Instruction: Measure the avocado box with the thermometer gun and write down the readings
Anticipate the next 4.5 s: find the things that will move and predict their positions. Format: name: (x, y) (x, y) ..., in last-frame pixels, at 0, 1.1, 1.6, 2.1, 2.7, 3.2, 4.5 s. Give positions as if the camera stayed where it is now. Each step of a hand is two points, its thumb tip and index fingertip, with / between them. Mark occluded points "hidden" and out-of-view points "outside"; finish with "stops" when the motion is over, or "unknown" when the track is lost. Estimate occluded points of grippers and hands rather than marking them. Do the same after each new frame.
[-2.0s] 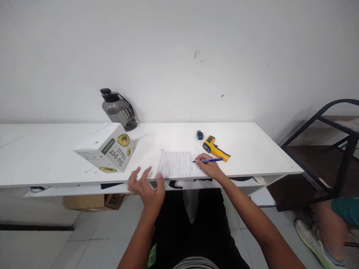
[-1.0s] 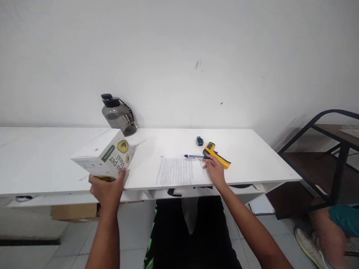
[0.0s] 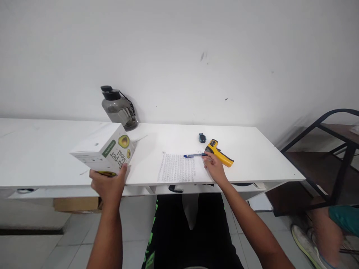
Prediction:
white avocado Super Meal box: (105, 150) (105, 149) (105, 149) (114, 159) (126, 174) (160, 190) (162, 194)
yellow thermometer gun: (218, 152) (218, 152) (218, 152) (216, 151) (222, 179) (202, 203) (198, 206)
blue pen: (196, 155) (189, 157) (192, 164) stops
right hand: (205, 158)/(204, 152) (200, 162)/(198, 155) (209, 157)/(206, 155) (212, 155)/(220, 148) (220, 194)/(219, 185) (207, 226)/(196, 202) (204, 228)/(194, 202)

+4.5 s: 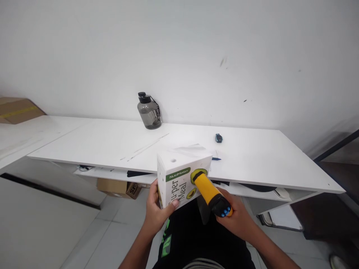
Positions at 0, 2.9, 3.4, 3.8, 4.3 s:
white avocado Super Meal box: (182, 178) (133, 148) (139, 141) stops
yellow thermometer gun: (213, 194) (240, 155) (241, 149) (241, 153) (241, 153)
blue pen: (213, 158) (213, 158) (213, 158) (209, 143) (226, 146)
left hand: (176, 199)/(162, 178) (149, 162)/(126, 162) (156, 157)/(130, 157) (203, 159)/(202, 158) (216, 151)/(217, 148)
right hand: (217, 213)/(209, 190) (239, 161)/(245, 155) (231, 154)/(234, 147) (216, 148)/(215, 149) (215, 149)/(215, 150)

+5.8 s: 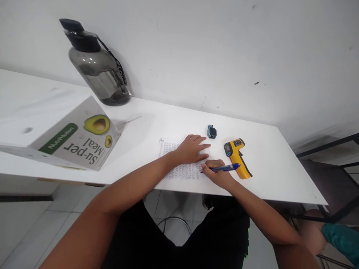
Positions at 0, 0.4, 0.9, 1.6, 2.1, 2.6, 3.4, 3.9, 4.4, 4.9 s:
blue pen: (221, 168) (221, 168) (222, 168) (222, 167) (225, 165) (210, 156) (207, 138) (206, 136) (206, 139) (206, 139)
left hand: (207, 156)/(210, 146) (208, 156)/(210, 144) (208, 156)/(209, 145) (208, 156)/(208, 145) (208, 155)/(208, 144) (202, 142)/(209, 134) (201, 139)/(202, 127) (206, 141)/(189, 114) (207, 144)/(192, 116) (207, 145)/(199, 122)
right hand: (202, 164)/(212, 174) (202, 165)/(211, 175) (202, 163)/(213, 173) (203, 163)/(214, 172) (206, 160)/(209, 171) (210, 150)/(208, 140) (217, 147)/(217, 136) (219, 146)/(219, 137) (217, 147)/(216, 138) (215, 148)/(215, 139)

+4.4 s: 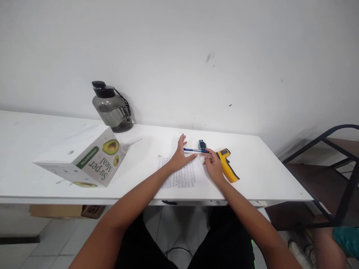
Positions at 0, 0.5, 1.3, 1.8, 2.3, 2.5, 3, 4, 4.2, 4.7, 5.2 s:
white avocado Super Meal box: (87, 157) (87, 157) (87, 157) (87, 157) (87, 157) (87, 157) (87, 157) (87, 157) (90, 156) (96, 171) (160, 198)
yellow thermometer gun: (227, 164) (227, 164) (227, 164) (227, 164) (227, 164) (227, 164) (227, 164) (227, 164) (224, 160) (233, 161) (208, 221)
blue pen: (197, 151) (197, 152) (200, 156) (206, 166) (207, 169) (207, 169) (207, 169) (201, 174) (205, 173) stops
left hand: (196, 154)/(183, 134) (197, 155)/(189, 138) (198, 159)/(198, 146) (199, 162)/(201, 148) (186, 154)/(191, 145) (185, 154)/(190, 145) (185, 155)/(191, 145) (114, 177)/(54, 179) (108, 174)/(47, 172) (110, 184)/(77, 181) (150, 222)/(131, 188)
right hand: (206, 156)/(205, 149) (205, 157)/(204, 150) (204, 158)/(203, 152) (195, 165)/(201, 150) (194, 168)/(196, 163) (194, 168)/(196, 164) (193, 170)/(195, 164) (211, 160)/(210, 160) (221, 165)/(228, 160) (230, 168)/(228, 165) outside/(209, 223)

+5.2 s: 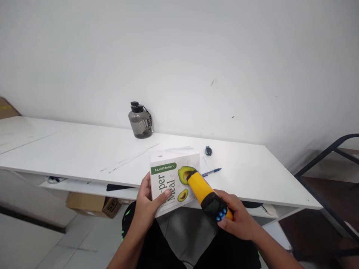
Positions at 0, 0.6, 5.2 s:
yellow thermometer gun: (209, 197) (201, 201) (241, 167)
left hand: (168, 190)/(154, 172) (167, 198)/(152, 178) unknown
right hand: (217, 222)/(209, 193) (209, 225)/(200, 193) (231, 172)/(236, 170)

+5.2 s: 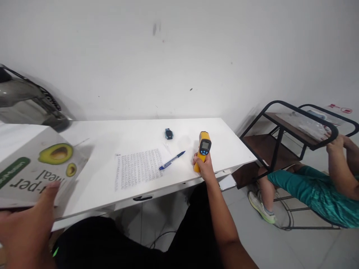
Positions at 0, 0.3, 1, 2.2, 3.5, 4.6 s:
white avocado Super Meal box: hidden (5, 168) (6, 171) (3, 176) stops
yellow thermometer gun: (203, 149) (199, 150) (195, 148) stops
right hand: (194, 157)/(199, 153) (193, 155)/(199, 148) (192, 154)/(200, 147) (173, 154)/(171, 155) (160, 158)/(167, 165) (161, 157)/(168, 164)

